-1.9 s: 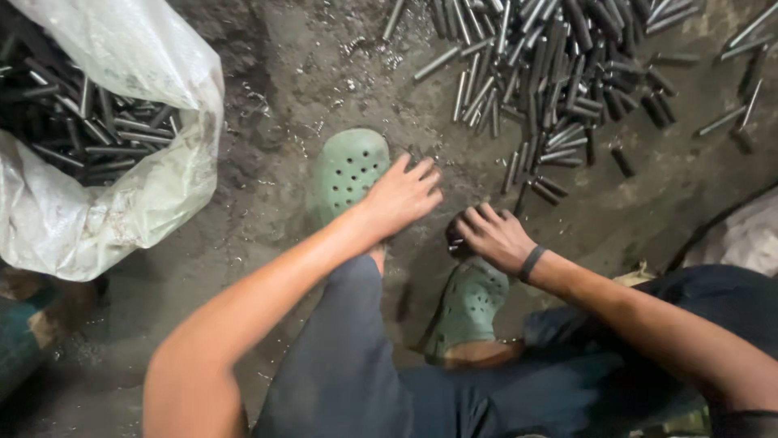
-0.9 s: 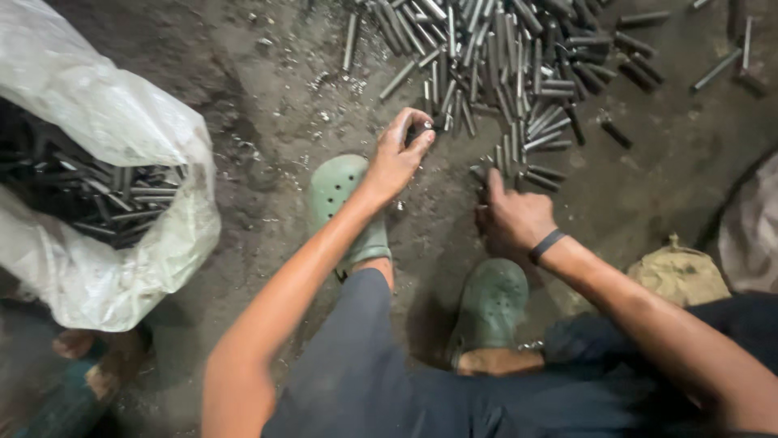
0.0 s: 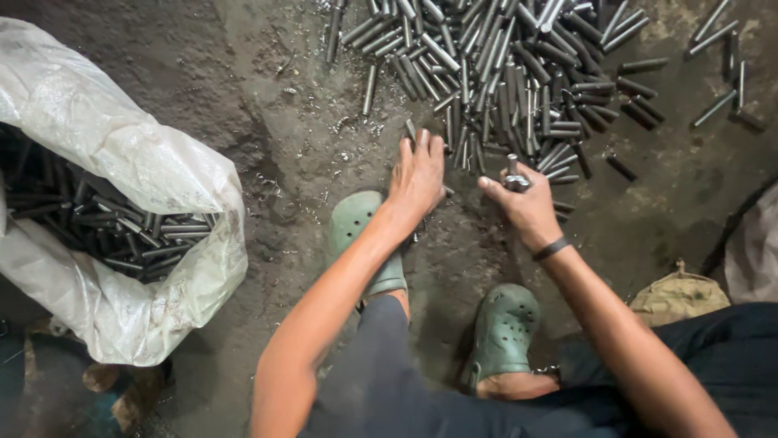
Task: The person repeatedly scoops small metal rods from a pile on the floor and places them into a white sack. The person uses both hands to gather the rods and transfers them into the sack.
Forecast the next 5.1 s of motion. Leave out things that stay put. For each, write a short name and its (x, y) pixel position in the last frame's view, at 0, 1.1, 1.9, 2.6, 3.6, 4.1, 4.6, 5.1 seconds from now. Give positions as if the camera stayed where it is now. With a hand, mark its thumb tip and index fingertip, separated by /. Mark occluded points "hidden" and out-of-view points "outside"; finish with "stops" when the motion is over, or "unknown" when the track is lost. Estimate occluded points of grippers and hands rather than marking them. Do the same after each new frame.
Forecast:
handful of metal rods: (423, 158) (444, 182) (414, 200) (171, 229) hidden hidden hidden hidden
handful of metal rods: (515, 180) (482, 163) (511, 136) (247, 194) hidden hidden hidden hidden
handful of metal rods: hidden hidden hidden hidden (529, 73) (523, 80) (552, 118) (515, 58)
left hand: (431, 185)/(432, 149) (457, 185)/(464, 166) (408, 172)/(416, 155) (127, 226)/(130, 208) outside outside (473, 22)/(457, 1) outside
right hand: (476, 177)/(496, 183) (456, 150)/(495, 149) (487, 148)/(522, 144) (225, 220)/(237, 198) (503, 73)/(517, 67) (512, 87)/(514, 68) (545, 107)/(542, 125) (490, 41)/(509, 55)

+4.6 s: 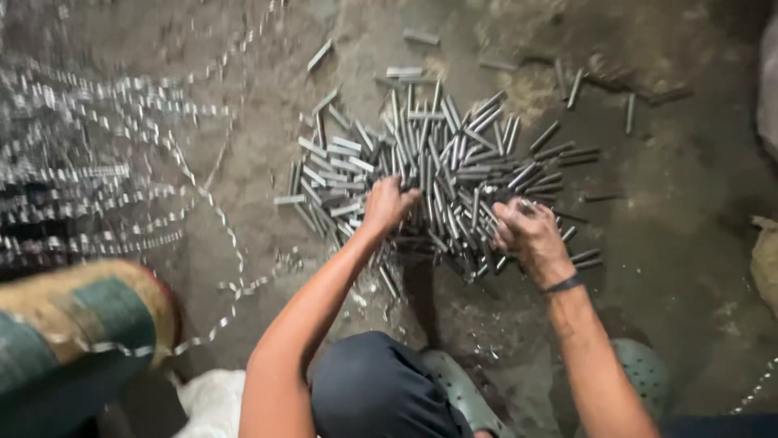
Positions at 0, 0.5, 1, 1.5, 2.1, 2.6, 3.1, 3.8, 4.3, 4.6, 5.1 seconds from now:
handful of metal rods: (401, 187) (394, 161) (424, 172) (407, 135) (404, 145) (403, 153) (354, 380) outside hidden hidden hidden
handful of metal rods: (513, 213) (466, 184) (493, 183) (497, 231) (486, 219) (474, 130) (490, 135) hidden hidden hidden hidden
handful of metal rods: hidden hidden hidden hidden hidden hidden hidden hidden hidden (433, 237) (421, 185)
handful of metal rods: hidden hidden hidden hidden hidden hidden hidden hidden hidden (453, 168) (489, 180)
left hand: (422, 190)/(406, 185) (414, 156)/(415, 171) (435, 180)/(417, 171) (408, 139)/(404, 128) (413, 149)/(405, 131) (423, 157)/(408, 153) (362, 379)/(367, 373) outside (445, 251)/(426, 234) (450, 243)/(435, 226) (439, 190)/(422, 167)
right hand: (502, 211)/(512, 221) (441, 190)/(461, 184) (476, 185)/(483, 186) (491, 222)/(482, 213) (465, 220)/(475, 215) (447, 138)/(468, 133) (489, 152)/(499, 130) (334, 418)/(295, 388) (452, 190)/(446, 161) (448, 189)/(447, 174) (484, 173)/(462, 163)

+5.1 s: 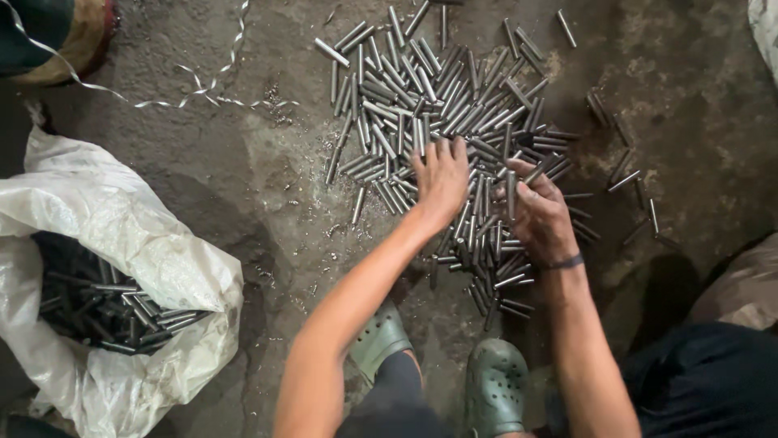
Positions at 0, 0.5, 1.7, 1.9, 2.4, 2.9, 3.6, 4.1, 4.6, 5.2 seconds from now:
handful of metal rods: (440, 153) (400, 174) (444, 165) (444, 172) (290, 277) hidden hidden hidden hidden hidden
handful of metal rods: (515, 192) (468, 185) (502, 268) (502, 257) (373, 251) hidden hidden hidden hidden hidden
handful of metal rods: hidden hidden hidden hidden hidden hidden (395, 189) (422, 220) (417, 237) (383, 220)
handful of metal rods: hidden hidden hidden hidden hidden hidden (465, 187) (492, 212) (449, 203) (437, 211)
left hand: (450, 170)/(455, 139) (396, 164)/(387, 136) (451, 176)/(447, 160) (454, 182)/(446, 173) (304, 275)/(302, 275) (257, 269)/(236, 253) (408, 206)/(419, 184) (420, 228)/(428, 215) (426, 239)/(422, 231) (391, 225)/(398, 207)
right hand: (519, 183)/(506, 161) (451, 181)/(451, 171) (500, 283)/(508, 270) (499, 272)/(503, 268) (371, 265)/(369, 266) (404, 229)/(404, 211) (455, 191)/(461, 184) (487, 211)/(484, 210) (433, 205)/(422, 190) (425, 209)/(429, 205)

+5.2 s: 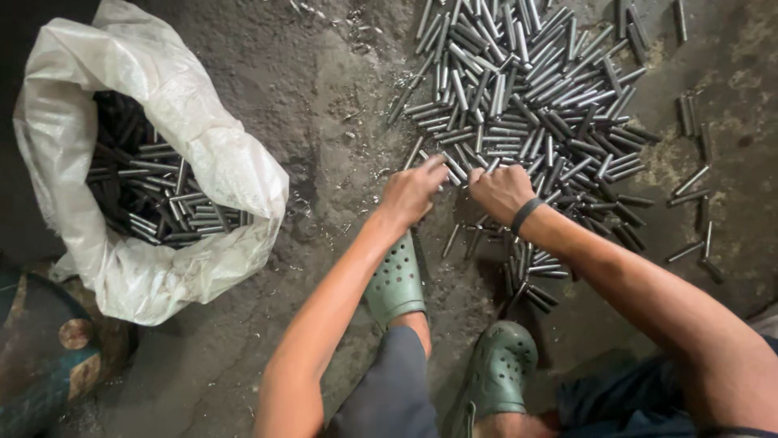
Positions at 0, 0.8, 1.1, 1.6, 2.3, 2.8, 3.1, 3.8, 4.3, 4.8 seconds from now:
handful of metal rods: (425, 180) (389, 206) (130, 190) hidden hidden hidden hidden hidden hidden hidden
handful of metal rods: (486, 183) (508, 200) (185, 192) hidden hidden hidden hidden hidden hidden hidden
handful of metal rods: hidden hidden hidden hidden (420, 122) (428, 130) (432, 148) (399, 173) (454, 169) (452, 167)
handful of metal rods: hidden hidden hidden (484, 155) (465, 206) (499, 171) (503, 167) (469, 148) (539, 140) (508, 157)
left hand: (431, 187)/(445, 170) (401, 196)/(393, 203) (95, 180)/(125, 170) (353, 192)/(347, 168) (438, 125)/(437, 112) (446, 149)/(449, 128) (454, 149)/(448, 134) (422, 160)/(407, 154) (480, 164)/(462, 151) (483, 165)/(466, 157)
right hand: (475, 177)/(479, 174) (490, 198)/(489, 223) (181, 206)/(203, 172) (457, 165)/(480, 148) (456, 188)/(448, 200) (475, 169)/(492, 175) (483, 167)/(496, 175) (464, 156)/(466, 157) (548, 120)/(524, 120) (485, 152)/(511, 136)

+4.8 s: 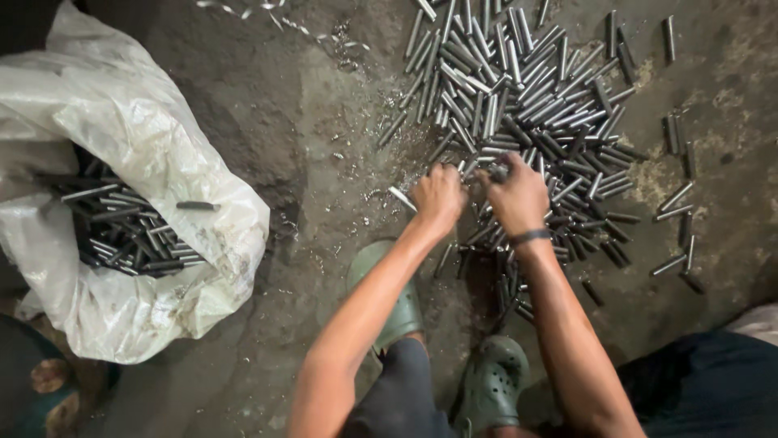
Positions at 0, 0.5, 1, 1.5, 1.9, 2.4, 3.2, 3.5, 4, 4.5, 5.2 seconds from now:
white woven sack: (124, 195) (124, 195) (124, 195) (124, 195) (124, 195) (124, 195) (124, 195) (124, 195) (147, 212) (138, 224) (141, 204)
handful of metal rods: (442, 183) (417, 201) (298, 272) (128, 210) hidden hidden hidden hidden hidden hidden hidden
handful of metal rods: (498, 173) (492, 174) (473, 178) hidden hidden hidden hidden hidden hidden hidden hidden
handful of metal rods: hidden hidden hidden hidden hidden (400, 99) (367, 192) (176, 238) hidden hidden hidden
handful of metal rods: hidden hidden hidden hidden (458, 103) (481, 156) (483, 98) (305, 165) hidden hidden hidden
left hand: (474, 180)/(456, 172) (430, 190)/(430, 195) (299, 263)/(306, 259) (145, 214)/(113, 207) (390, 108)/(383, 79) (427, 101)/(405, 75) (365, 186)/(372, 179) (190, 231)/(178, 217) (122, 285)/(103, 297) (112, 319)/(105, 335) (192, 263)/(199, 254)
right hand: (475, 167)/(501, 151) (470, 183)/(480, 165) (461, 198)/(457, 190) (301, 210)/(306, 160) (430, 112)/(456, 102) (469, 129)/(463, 152) (448, 95)/(466, 76) (302, 187)/(303, 166) (234, 195)/(235, 176) (179, 215)/(188, 192) (246, 165)/(229, 155)

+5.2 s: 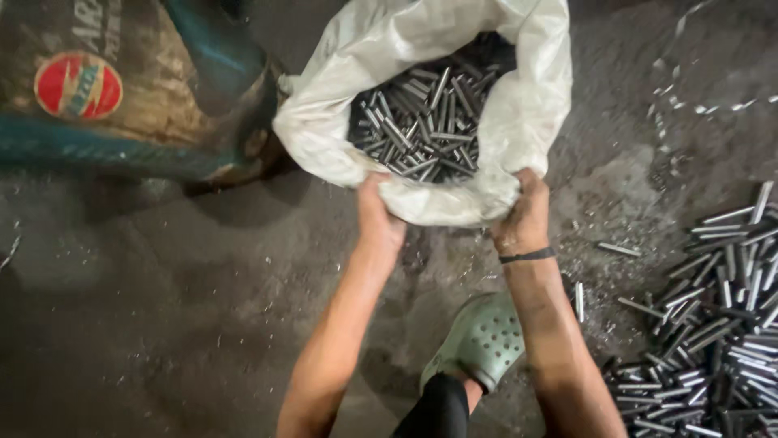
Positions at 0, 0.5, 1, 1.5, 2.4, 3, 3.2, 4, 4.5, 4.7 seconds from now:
white woven sack: (425, 109) (426, 109) (449, 92) stops
handful of metal rods: hidden hidden hidden (631, 262) (590, 251) (612, 266) (612, 266) (606, 311) (615, 299) (600, 286)
handful of metal rods: hidden hidden hidden (672, 391) (675, 311) (666, 357) (663, 358) (668, 389) (679, 339) (667, 327)
left hand: (384, 169)/(390, 168) (360, 192)/(365, 175) (462, 302)/(444, 258) (596, 288)/(653, 266) (618, 264)/(608, 251) (623, 283)/(614, 262) (626, 288)/(615, 268) (602, 331)/(616, 313) (637, 308)/(617, 300) (626, 272)/(613, 280)
right hand: (516, 163)/(507, 142) (522, 183)/(519, 159) (536, 273)/(546, 268) (677, 377)/(661, 378) (675, 286)/(681, 307) (681, 332)/(651, 334) (676, 334)/(647, 338) (675, 370)/(660, 376) (668, 317)/(683, 332) (658, 313)/(669, 320)

